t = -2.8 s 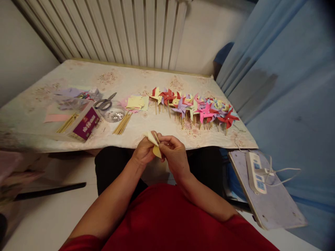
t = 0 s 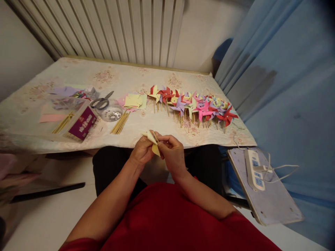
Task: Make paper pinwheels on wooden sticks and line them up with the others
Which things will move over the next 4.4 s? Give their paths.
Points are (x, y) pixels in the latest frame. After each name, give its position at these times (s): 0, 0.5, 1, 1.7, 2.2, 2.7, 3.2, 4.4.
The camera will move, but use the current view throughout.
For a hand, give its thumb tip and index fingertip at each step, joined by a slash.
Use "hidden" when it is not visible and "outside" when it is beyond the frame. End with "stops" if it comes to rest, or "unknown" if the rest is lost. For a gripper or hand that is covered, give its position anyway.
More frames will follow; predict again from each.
yellow paper pinwheel on a wooden stick: (153, 142) (153, 141) (152, 141) (150, 141) (156, 139) (155, 135) (155, 132) (156, 131)
left hand: (157, 139)/(151, 140) (157, 139)/(152, 140) (156, 139)/(151, 141) (156, 139)/(149, 142) (157, 137)/(157, 138) (155, 134)/(153, 134) (155, 132)/(153, 133) (152, 134)/(151, 136)
right hand: (157, 142)/(157, 141) (157, 142)/(156, 141) (156, 142)/(155, 141) (154, 143)/(153, 142) (157, 144)/(158, 142) (159, 148)/(159, 148) (158, 148)/(159, 148) (161, 146)/(162, 148)

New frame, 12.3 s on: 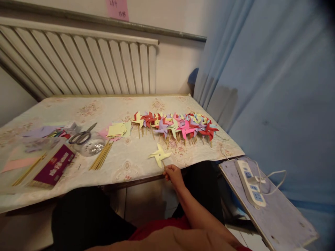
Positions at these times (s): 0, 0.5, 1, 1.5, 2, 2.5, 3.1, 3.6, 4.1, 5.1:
yellow paper pinwheel on a wooden stick: (160, 155) (159, 156) (160, 156) (160, 157) (160, 157) (157, 155) (147, 144) (145, 142) stops

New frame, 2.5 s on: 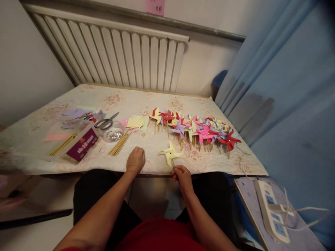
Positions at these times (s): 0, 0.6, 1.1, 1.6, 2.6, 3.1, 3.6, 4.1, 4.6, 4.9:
yellow paper pinwheel on a wooden stick: (171, 154) (162, 141) (161, 138) stops
left hand: (143, 152)/(144, 154) (146, 150)/(147, 153) (157, 149)/(158, 151) (160, 148)/(157, 152) (163, 149)/(162, 151) stops
right hand: (174, 168)/(174, 168) (166, 155)/(166, 154) (164, 152)/(164, 152) stops

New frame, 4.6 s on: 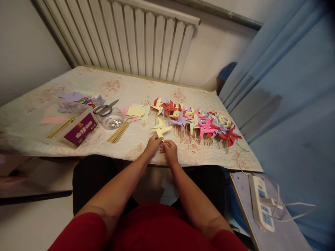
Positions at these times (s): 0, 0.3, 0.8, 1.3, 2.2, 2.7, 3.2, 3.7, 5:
yellow paper pinwheel on a wooden stick: (161, 128) (161, 128) (161, 128) (160, 129) (151, 125) stops
left hand: (163, 138)/(161, 140) (162, 138)/(160, 141) (162, 139)/(159, 142) (163, 140)/(161, 142) (157, 133)/(155, 135) (145, 130)/(143, 132) (143, 128)/(141, 131) (143, 127)/(141, 130) (158, 132)/(155, 135)

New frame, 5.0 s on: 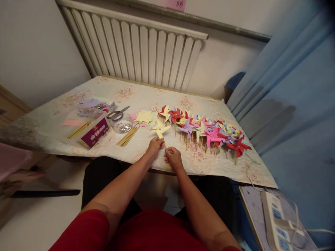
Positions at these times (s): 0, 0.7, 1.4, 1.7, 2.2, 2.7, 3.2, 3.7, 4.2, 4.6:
yellow paper pinwheel on a wooden stick: (160, 129) (160, 129) (160, 132) (161, 134) (164, 139) (166, 141) (166, 141) (166, 142) (163, 147) (164, 149)
left hand: (165, 138)/(162, 141) (168, 146)/(165, 148) (158, 149)/(155, 151) (155, 150)/(152, 151) (153, 152)/(152, 153) (153, 152)/(152, 154) (153, 152)/(152, 154) (151, 152)/(150, 154) (146, 151)/(144, 154) (146, 151)/(144, 154)
right hand: (166, 151)/(166, 151) (165, 150)/(166, 151) (170, 148)/(170, 149) (174, 147)/(172, 148) (177, 144)/(173, 148) (173, 147)/(173, 150) (173, 148)/(172, 151) (174, 146)/(172, 149) stops

